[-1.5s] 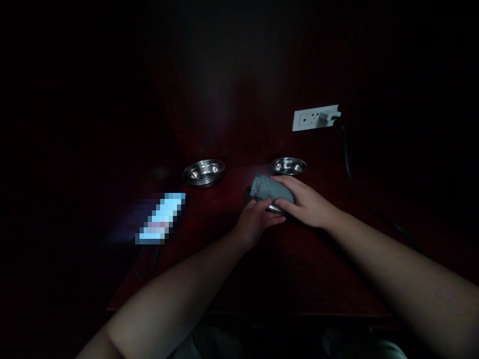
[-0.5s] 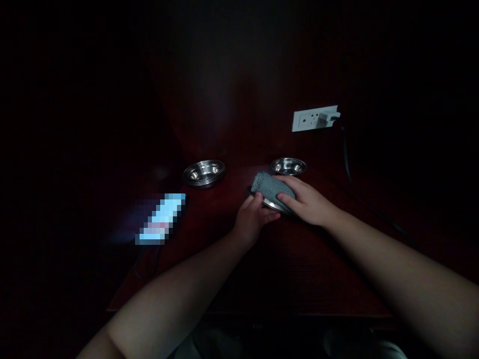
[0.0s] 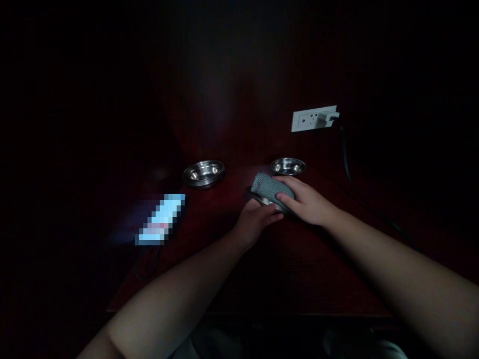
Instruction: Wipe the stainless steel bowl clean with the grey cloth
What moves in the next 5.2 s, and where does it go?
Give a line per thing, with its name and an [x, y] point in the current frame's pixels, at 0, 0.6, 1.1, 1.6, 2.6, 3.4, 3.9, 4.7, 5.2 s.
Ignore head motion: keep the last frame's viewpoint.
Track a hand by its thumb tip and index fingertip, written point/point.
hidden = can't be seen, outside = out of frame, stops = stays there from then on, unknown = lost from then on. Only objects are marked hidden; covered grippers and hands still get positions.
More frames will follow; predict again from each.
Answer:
left hand: [278, 204]/[276, 196] [281, 201]/[282, 195] [280, 201]/[284, 198] [268, 196]/[275, 193] [256, 189]/[265, 194] [251, 189]/[262, 194] [275, 204]/[275, 195] [254, 189]/[262, 194] [251, 189]/[261, 193]
right hand: [275, 195]/[270, 180] [276, 194]/[271, 180] [276, 193]/[272, 178] [275, 198]/[272, 177] [273, 204]/[270, 178] [273, 208]/[268, 180] [273, 205]/[269, 179] [273, 206]/[268, 180] [272, 209]/[267, 179]

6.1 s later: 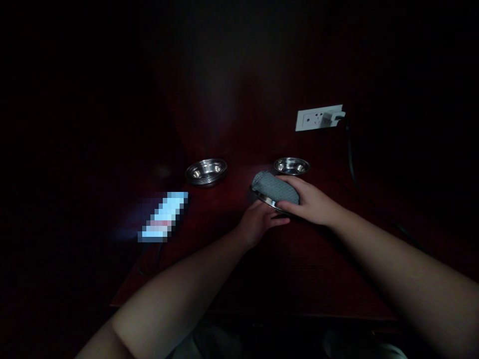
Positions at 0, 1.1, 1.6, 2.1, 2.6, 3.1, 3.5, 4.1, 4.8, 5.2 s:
left hand: [277, 206]/[281, 196] [266, 192]/[275, 193] [266, 193]/[275, 194] [266, 192]/[274, 193] [271, 196]/[278, 190] [270, 196]/[276, 192] [268, 195]/[274, 194] [265, 192]/[270, 195] stops
right hand: [277, 205]/[273, 179] [277, 199]/[276, 173] [284, 188]/[274, 172] [279, 196]/[276, 172] [277, 200]/[273, 173] [276, 204]/[273, 173] stops

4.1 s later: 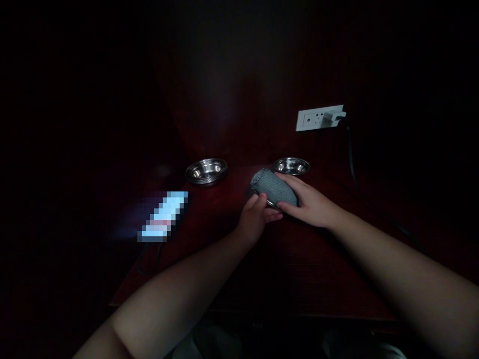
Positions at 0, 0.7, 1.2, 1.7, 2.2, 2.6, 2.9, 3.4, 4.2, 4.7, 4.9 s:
left hand: [265, 193]/[270, 195] [262, 192]/[269, 195] [263, 192]/[269, 194] [263, 192]/[269, 194] [263, 192]/[269, 194] [264, 191]/[270, 194] [273, 203]/[272, 196] [280, 210]/[280, 199] [271, 206]/[272, 200] [267, 195]/[269, 196] [262, 190]/[267, 194]

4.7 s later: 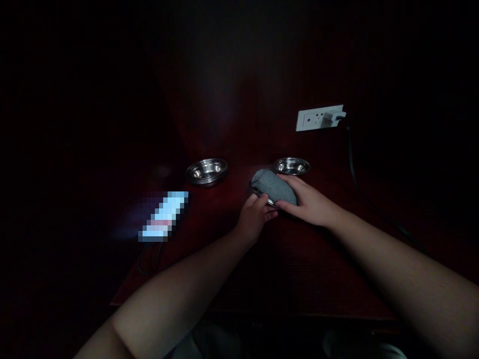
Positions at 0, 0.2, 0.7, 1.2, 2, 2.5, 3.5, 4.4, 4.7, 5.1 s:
left hand: [267, 195]/[270, 196] [262, 190]/[267, 194] [260, 189]/[266, 193] [280, 204]/[279, 194] [270, 193]/[273, 189] [269, 194]/[273, 191] [253, 189]/[263, 193] [269, 197]/[277, 194] [266, 194]/[273, 194] [266, 195]/[272, 195]

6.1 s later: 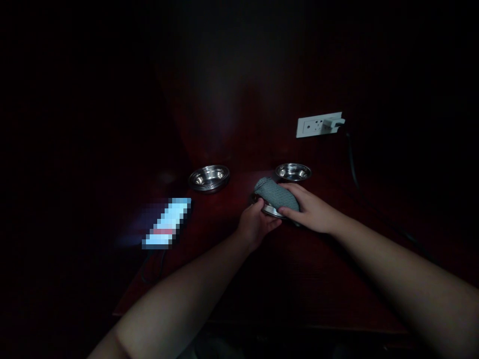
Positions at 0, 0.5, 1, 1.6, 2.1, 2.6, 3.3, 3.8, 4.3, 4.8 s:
left hand: [264, 199]/[270, 200] [273, 210]/[277, 203] [270, 203]/[271, 201] [269, 204]/[269, 203] [269, 204]/[269, 203] [269, 205]/[270, 203] [270, 206]/[270, 203] [271, 205]/[270, 203] [273, 208]/[271, 204] [274, 212]/[270, 203]

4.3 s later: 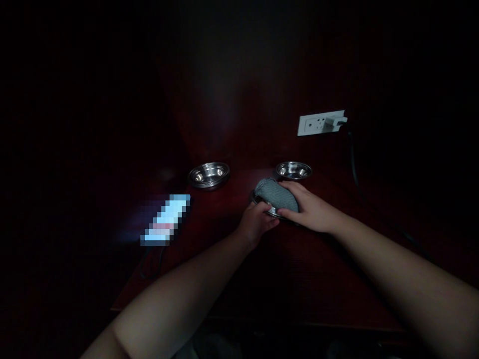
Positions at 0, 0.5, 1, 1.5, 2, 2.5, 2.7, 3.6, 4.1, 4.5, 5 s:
grey cloth: [278, 195] [278, 194] [282, 188] [286, 182] [293, 179] [287, 186] [287, 192] [291, 180] [290, 184] stops
left hand: [272, 207]/[270, 202] [274, 210]/[269, 202] [271, 203]/[271, 198] [269, 201]/[268, 196] [257, 193]/[263, 192] [245, 191]/[256, 189] [244, 190]/[255, 192] [260, 193]/[265, 189] [258, 189]/[261, 187] stops
right hand: [278, 212]/[275, 185] [278, 210]/[276, 184] [280, 201]/[282, 180] [283, 196]/[285, 176] [298, 183]/[289, 171] [292, 188]/[284, 174] [289, 191]/[283, 179] [296, 182]/[293, 176] [293, 181]/[284, 176] [293, 181]/[284, 179] [293, 180]/[286, 181]

